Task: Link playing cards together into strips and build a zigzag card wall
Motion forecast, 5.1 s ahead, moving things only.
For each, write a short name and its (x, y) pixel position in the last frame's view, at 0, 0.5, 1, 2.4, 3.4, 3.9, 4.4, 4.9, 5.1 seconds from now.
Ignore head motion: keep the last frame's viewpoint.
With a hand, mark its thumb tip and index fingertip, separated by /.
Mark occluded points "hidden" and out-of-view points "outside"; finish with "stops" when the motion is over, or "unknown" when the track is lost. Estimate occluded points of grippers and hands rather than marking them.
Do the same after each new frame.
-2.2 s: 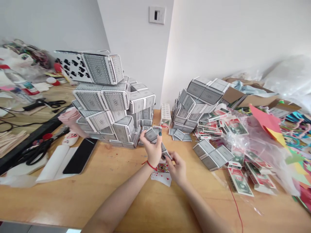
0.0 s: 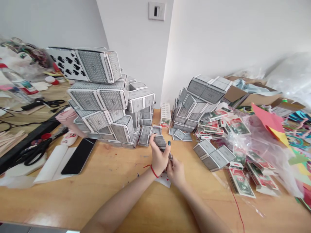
linked strip of gray-backed playing cards: (162, 145) (163, 144) (163, 138) (163, 141) stops
folded gray-backed playing card: (179, 134) (179, 134) (179, 134) (174, 144) (170, 145) (168, 146) (167, 147) (166, 147) (165, 151)
left hand: (168, 144)/(157, 135) (169, 144)/(158, 133) (166, 143)/(166, 134) (160, 138)/(164, 138) stops
right hand: (168, 161)/(166, 165) (168, 160)/(164, 161) (177, 148)/(176, 146) (174, 146)/(174, 144) (170, 148)/(169, 145) (168, 149)/(167, 147) (165, 151)/(165, 153) (165, 151)/(167, 146) (164, 154)/(165, 151)

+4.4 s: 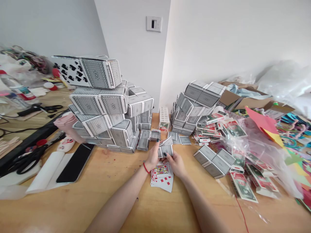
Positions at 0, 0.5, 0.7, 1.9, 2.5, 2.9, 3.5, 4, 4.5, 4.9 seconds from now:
linked strip of gray-backed playing cards: (164, 146) (163, 146) (163, 146) (160, 153) (162, 147) (159, 146) stops
red face playing card: (161, 170) (161, 170) (161, 170) hidden (167, 171) (172, 164) (180, 146) (175, 154) (175, 150) (174, 152)
folded gray-backed playing card: (167, 150) (166, 151) (165, 154) (163, 163) hidden hidden hidden hidden hidden hidden
right hand: (165, 155)/(165, 157) (165, 155)/(167, 150) (164, 158)/(165, 154) (162, 166)/(161, 165) (171, 173)/(170, 164) (174, 161)/(174, 160) (185, 147)/(185, 151) (180, 152)/(180, 144) (182, 151)/(183, 151) (181, 153)/(182, 153)

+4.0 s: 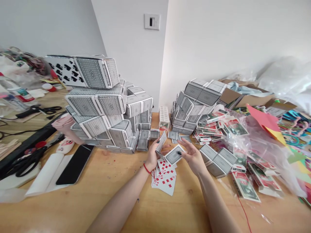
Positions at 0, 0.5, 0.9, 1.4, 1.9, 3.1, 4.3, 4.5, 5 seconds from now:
red face playing card: (175, 155) (175, 151) (174, 153) (172, 156) (170, 157) (171, 159) (170, 161) (170, 161) (168, 159)
right hand: (181, 153)/(181, 144) (183, 151)/(183, 151) (182, 153)/(183, 153) (180, 161)/(178, 160) (180, 161)/(175, 163) (174, 159)/(172, 163) (174, 159)/(167, 160) (172, 159)/(167, 160) (169, 160)/(169, 161)

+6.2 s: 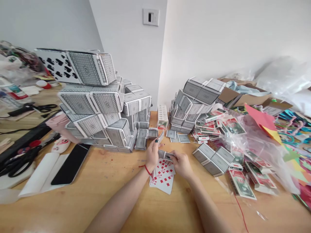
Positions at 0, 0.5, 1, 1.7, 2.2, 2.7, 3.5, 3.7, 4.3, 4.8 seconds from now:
folded gray-backed playing card: (183, 138) (182, 138) (181, 140) (180, 155) (180, 155) (180, 154) (174, 154) (173, 154) (170, 158) hidden
red diamonds number card: (165, 165) (165, 165) (165, 165) (165, 165) (165, 165) (165, 165) (165, 165) (165, 165) (170, 166) (177, 161)
right hand: (170, 156)/(169, 160) (178, 141)/(182, 137) (181, 141)/(185, 139) (179, 155)/(179, 151) (177, 157)/(178, 150) (176, 156)/(176, 151) (169, 156)/(171, 154) (169, 155)/(171, 154) (171, 169)/(166, 154) (176, 163)/(173, 155)

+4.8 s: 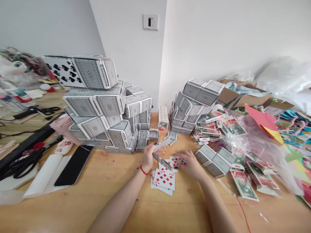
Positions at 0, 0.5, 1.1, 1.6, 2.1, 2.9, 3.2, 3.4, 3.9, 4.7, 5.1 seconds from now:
linked strip of gray-backed playing cards: (158, 152) (158, 152) (159, 152) (160, 156) (160, 158) (160, 161) (161, 161) (161, 161) (163, 160) (163, 159) (162, 157)
red diamonds number card: (178, 162) (180, 163) (184, 153) (183, 153) (177, 156) (176, 159) (175, 158) (175, 159) (174, 157) (173, 156) (172, 153)
left hand: (156, 145)/(161, 145) (155, 144)/(160, 143) (156, 145)/(161, 146) (158, 147)/(163, 153) unknown
right hand: (178, 165)/(174, 156) (180, 168)/(177, 158) (184, 153)/(183, 152) (184, 154)/(181, 154) (181, 157)/(176, 158) (187, 164)/(179, 162) (187, 164)/(180, 163) (185, 163)/(179, 164) (185, 161)/(177, 161) (179, 159)/(174, 158) (175, 151)/(175, 157)

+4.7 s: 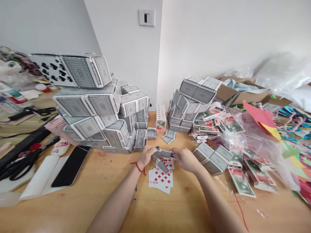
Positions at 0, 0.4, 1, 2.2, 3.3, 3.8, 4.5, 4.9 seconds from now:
linked strip of gray-backed playing cards: (160, 159) (160, 156) (159, 156) (159, 157) (161, 148) (164, 144) (164, 146) (165, 147)
red diamonds number card: (171, 155) (169, 152) (170, 151) (172, 151) (172, 140) (182, 144) (183, 147) (183, 148)
left hand: (158, 148)/(161, 155) (157, 148)/(163, 153) (156, 146)/(162, 150) (155, 150)/(161, 148) (161, 150)/(165, 141) (162, 154)/(163, 136) (160, 156)/(163, 137) (161, 157)/(163, 138)
right hand: (177, 157)/(171, 157) (173, 150)/(173, 156) (177, 149)/(176, 154) (174, 149)/(177, 153) (178, 141)/(172, 140) (177, 151)/(173, 136) (176, 156)/(172, 139) (176, 158)/(172, 141)

